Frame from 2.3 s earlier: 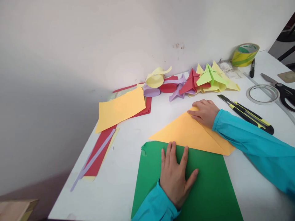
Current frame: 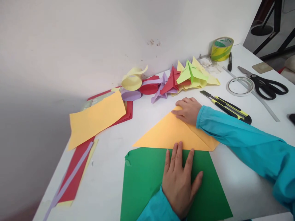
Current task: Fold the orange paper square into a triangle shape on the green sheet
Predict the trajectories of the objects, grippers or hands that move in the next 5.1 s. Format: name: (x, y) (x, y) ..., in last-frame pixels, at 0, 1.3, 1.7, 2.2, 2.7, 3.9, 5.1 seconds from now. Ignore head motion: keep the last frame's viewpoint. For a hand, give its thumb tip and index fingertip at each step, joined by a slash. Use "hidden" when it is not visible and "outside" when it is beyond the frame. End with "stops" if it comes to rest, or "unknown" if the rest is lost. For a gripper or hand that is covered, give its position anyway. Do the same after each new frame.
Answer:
left hand: (196, 169)/(193, 150) (222, 178)/(213, 151) (212, 172)/(207, 151) (202, 167)/(193, 150) (222, 174)/(211, 151) (205, 167)/(195, 149) (211, 168)/(206, 151)

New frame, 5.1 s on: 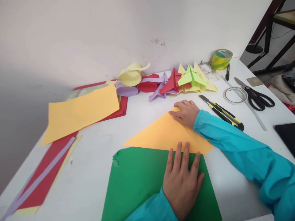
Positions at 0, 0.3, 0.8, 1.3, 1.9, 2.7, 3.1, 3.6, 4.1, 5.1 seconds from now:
left hand: (203, 171)/(200, 154) (197, 170)/(193, 154) (180, 167)/(176, 151) (165, 161)/(163, 149) (156, 161)/(162, 148) (127, 157)/(132, 147) (124, 155)/(126, 147) (131, 155)/(128, 143) (132, 153)/(128, 143) (139, 157)/(133, 146)

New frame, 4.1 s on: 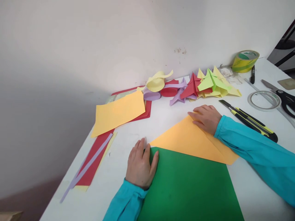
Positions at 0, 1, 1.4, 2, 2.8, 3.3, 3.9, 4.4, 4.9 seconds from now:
left hand: (156, 152)/(153, 142) (161, 156)/(157, 146) (166, 159)/(162, 145) (204, 179)/(195, 156) (186, 170)/(184, 155) (186, 170)/(184, 155) (203, 178)/(198, 158) (207, 180)/(202, 159) (217, 186)/(210, 161)

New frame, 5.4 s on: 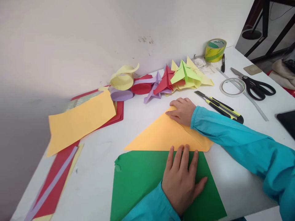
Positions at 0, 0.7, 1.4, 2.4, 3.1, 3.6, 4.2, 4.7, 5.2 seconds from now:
orange paper triangle: (168, 134) (167, 133) (168, 134) (170, 134) (174, 134) stops
left hand: (206, 176)/(198, 152) (215, 178)/(206, 152) (202, 172)/(196, 152) (158, 164)/(156, 151) (133, 158)/(129, 150) (132, 158)/(123, 150) (135, 156)/(126, 149) (139, 157)/(135, 147) (154, 158)/(148, 145)

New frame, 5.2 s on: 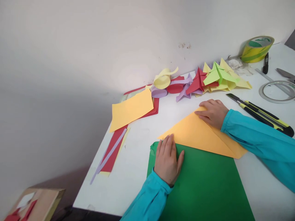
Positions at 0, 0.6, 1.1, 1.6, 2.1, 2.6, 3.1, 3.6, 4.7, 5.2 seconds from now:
left hand: (181, 151)/(177, 139) (206, 161)/(201, 147) (224, 170)/(219, 153) (238, 176)/(234, 155) (244, 179)/(238, 158) (246, 184)/(239, 159) (236, 181)/(236, 158) (221, 172)/(225, 157) (177, 151)/(182, 142) (163, 148)/(165, 140)

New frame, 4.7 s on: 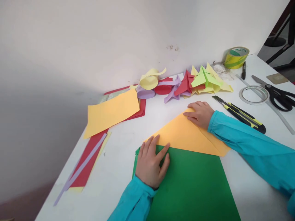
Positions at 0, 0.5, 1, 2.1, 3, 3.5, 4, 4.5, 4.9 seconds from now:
left hand: (165, 155)/(170, 145) (150, 153)/(153, 144) (147, 150)/(146, 143) (178, 160)/(173, 145) (227, 191)/(216, 154) (231, 193)/(223, 155) (229, 192)/(222, 156) (226, 177)/(213, 144) (214, 161)/(206, 136)

